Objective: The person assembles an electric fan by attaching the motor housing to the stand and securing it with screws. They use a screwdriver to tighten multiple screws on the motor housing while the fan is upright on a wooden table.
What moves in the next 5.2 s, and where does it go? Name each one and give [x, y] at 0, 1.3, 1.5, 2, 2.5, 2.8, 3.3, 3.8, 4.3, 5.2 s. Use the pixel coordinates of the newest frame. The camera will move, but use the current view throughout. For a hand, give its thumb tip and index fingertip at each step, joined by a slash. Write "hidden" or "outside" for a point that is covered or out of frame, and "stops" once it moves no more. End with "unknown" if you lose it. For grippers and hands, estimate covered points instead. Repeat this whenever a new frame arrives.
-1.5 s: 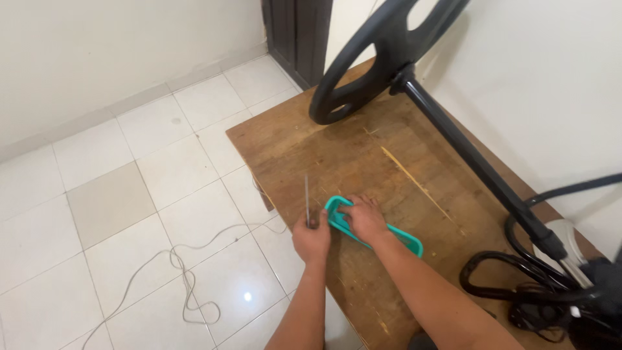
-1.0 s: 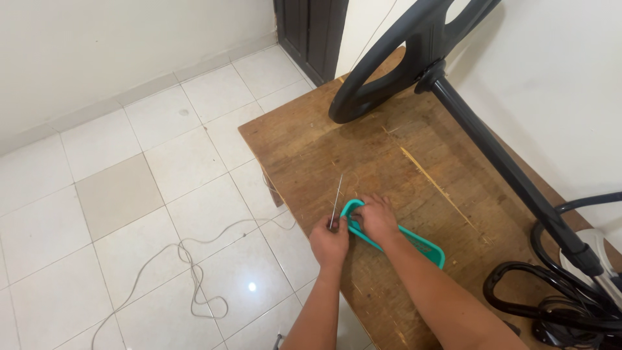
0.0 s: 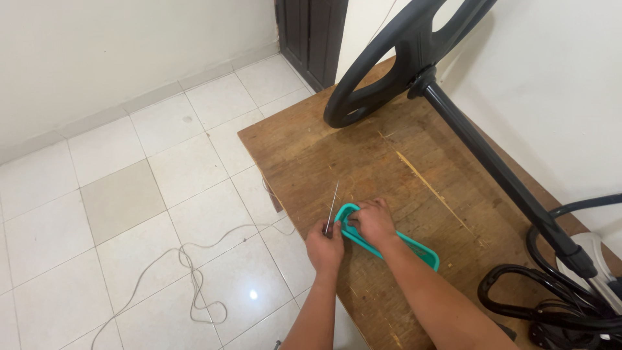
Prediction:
orange-handled screwdriver: [331, 212] [331, 212] [328, 211] [370, 213] [538, 292] outside [591, 349] [618, 311] [610, 301] [610, 302]
small silver screw: hidden hidden hidden hidden [539, 299] outside outside outside outside outside
left hand: [338, 222]/[331, 223] [336, 223]/[330, 224] [336, 221]/[326, 223] [379, 224]/[372, 228] [548, 308]/[531, 308] outside outside outside/[612, 322] [615, 316]/[602, 314] outside/[604, 312]
right hand: [351, 226]/[350, 221] [354, 230]/[355, 228] [353, 230]/[356, 227] [398, 228]/[401, 227] [544, 307]/[545, 294] outside outside outside outside outside

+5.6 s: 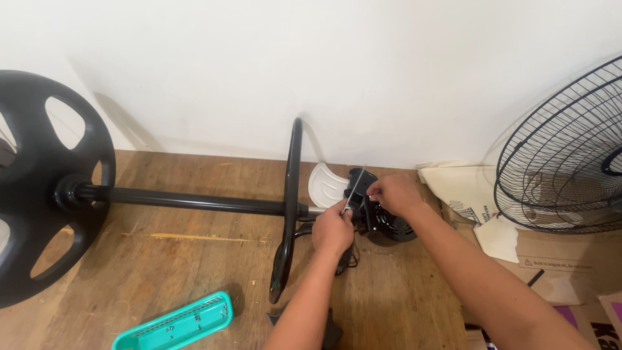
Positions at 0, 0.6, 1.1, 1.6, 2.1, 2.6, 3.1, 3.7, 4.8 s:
orange-handled screwdriver: [348, 202] [354, 180] [363, 175] [367, 175] [374, 172] [379, 171] hidden hidden hidden
left hand: [347, 214]/[344, 203] [361, 178]/[354, 182] [369, 174]/[362, 179] [373, 173]/[365, 177] [378, 173]/[371, 174] [388, 172]/[374, 173] [381, 189]/[369, 179] [380, 179]/[380, 172] [381, 177]/[377, 165]

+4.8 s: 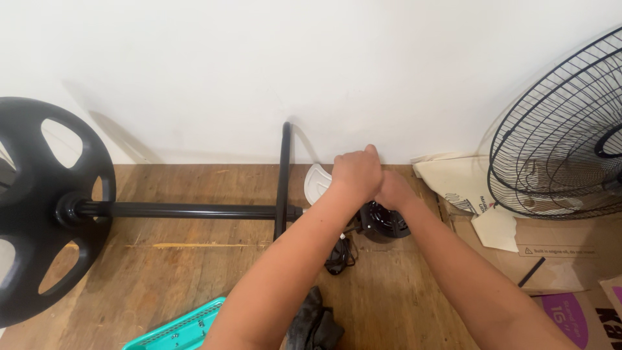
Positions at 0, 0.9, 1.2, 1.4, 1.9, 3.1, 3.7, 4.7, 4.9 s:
left hand: [370, 173]/[365, 162] [368, 176]/[368, 172] [370, 166]/[364, 156] [363, 174]/[362, 174] [365, 176]/[366, 163] [364, 164]/[362, 171] [380, 156]/[363, 158] [358, 161]/[357, 166] [357, 164]/[359, 163]
right hand: [365, 193]/[367, 186] [361, 195]/[365, 183] [363, 195]/[368, 182] [363, 197]/[370, 188] [368, 205]/[355, 192] [355, 220]/[359, 198] stops

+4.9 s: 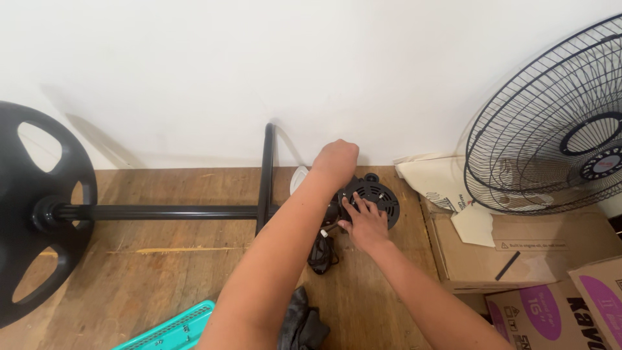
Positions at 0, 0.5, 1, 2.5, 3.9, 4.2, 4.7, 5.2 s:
orange-handled screwdriver: hidden hidden hidden [349, 301] [361, 315] stops
left hand: [343, 165]/[345, 165] [349, 168]/[348, 176] [348, 170]/[346, 172] [350, 328]/[344, 316] [243, 306]/[239, 311] [223, 265]/[218, 263] [248, 211]/[250, 198] [257, 225]/[253, 204]
right hand: [341, 222]/[345, 200] [341, 221]/[346, 203] [340, 222]/[345, 199] [375, 346]/[370, 305] [306, 283]/[311, 288] [346, 257]/[346, 263] [364, 219]/[364, 228] [359, 212]/[381, 224]

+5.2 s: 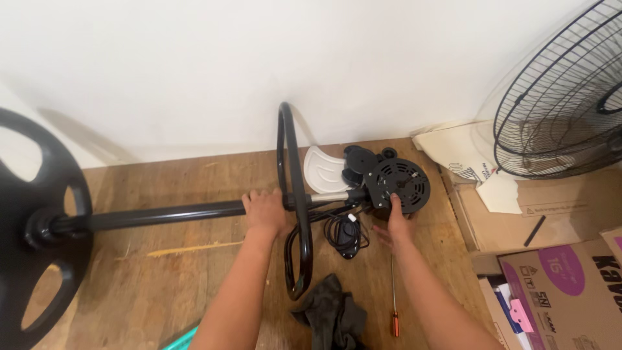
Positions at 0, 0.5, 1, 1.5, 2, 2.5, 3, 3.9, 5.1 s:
black fan stand with motor: [225, 209] [226, 210] [227, 207] [229, 205] [234, 204] [241, 204] [242, 204] [229, 201] [220, 208]
left hand: [285, 219]/[277, 196] [291, 228]/[276, 196] [295, 227]/[277, 196] [291, 213]/[285, 183] [378, 179]/[370, 171] [388, 193]/[378, 165] [388, 194]/[378, 165] [402, 249]/[397, 238] [273, 212]/[269, 206]
right hand: [394, 196]/[412, 205] [392, 198]/[413, 207] [393, 197]/[418, 206] [399, 196]/[402, 209] [420, 188]/[432, 191] [413, 187]/[418, 190] [415, 184]/[415, 189] [415, 187]/[425, 196] [390, 197]/[388, 207]

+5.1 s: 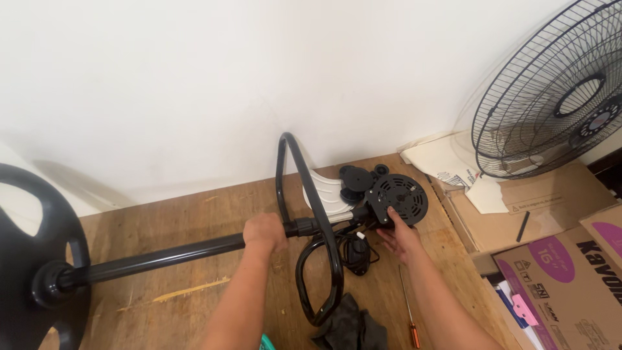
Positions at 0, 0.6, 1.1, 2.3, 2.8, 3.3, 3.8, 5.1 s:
black fan stand with motor: [225, 244] [215, 237] [151, 234] [18, 175] [72, 169] [63, 175] [5, 217] outside
left hand: [279, 240]/[273, 234] [270, 236]/[264, 231] [244, 211]/[229, 208] [90, 132]/[91, 144] [77, 135]/[84, 148] [71, 147]/[69, 152] [120, 193]/[68, 189] unknown
right hand: [390, 210]/[388, 219] [398, 213]/[392, 218] [426, 156]/[424, 157] unknown

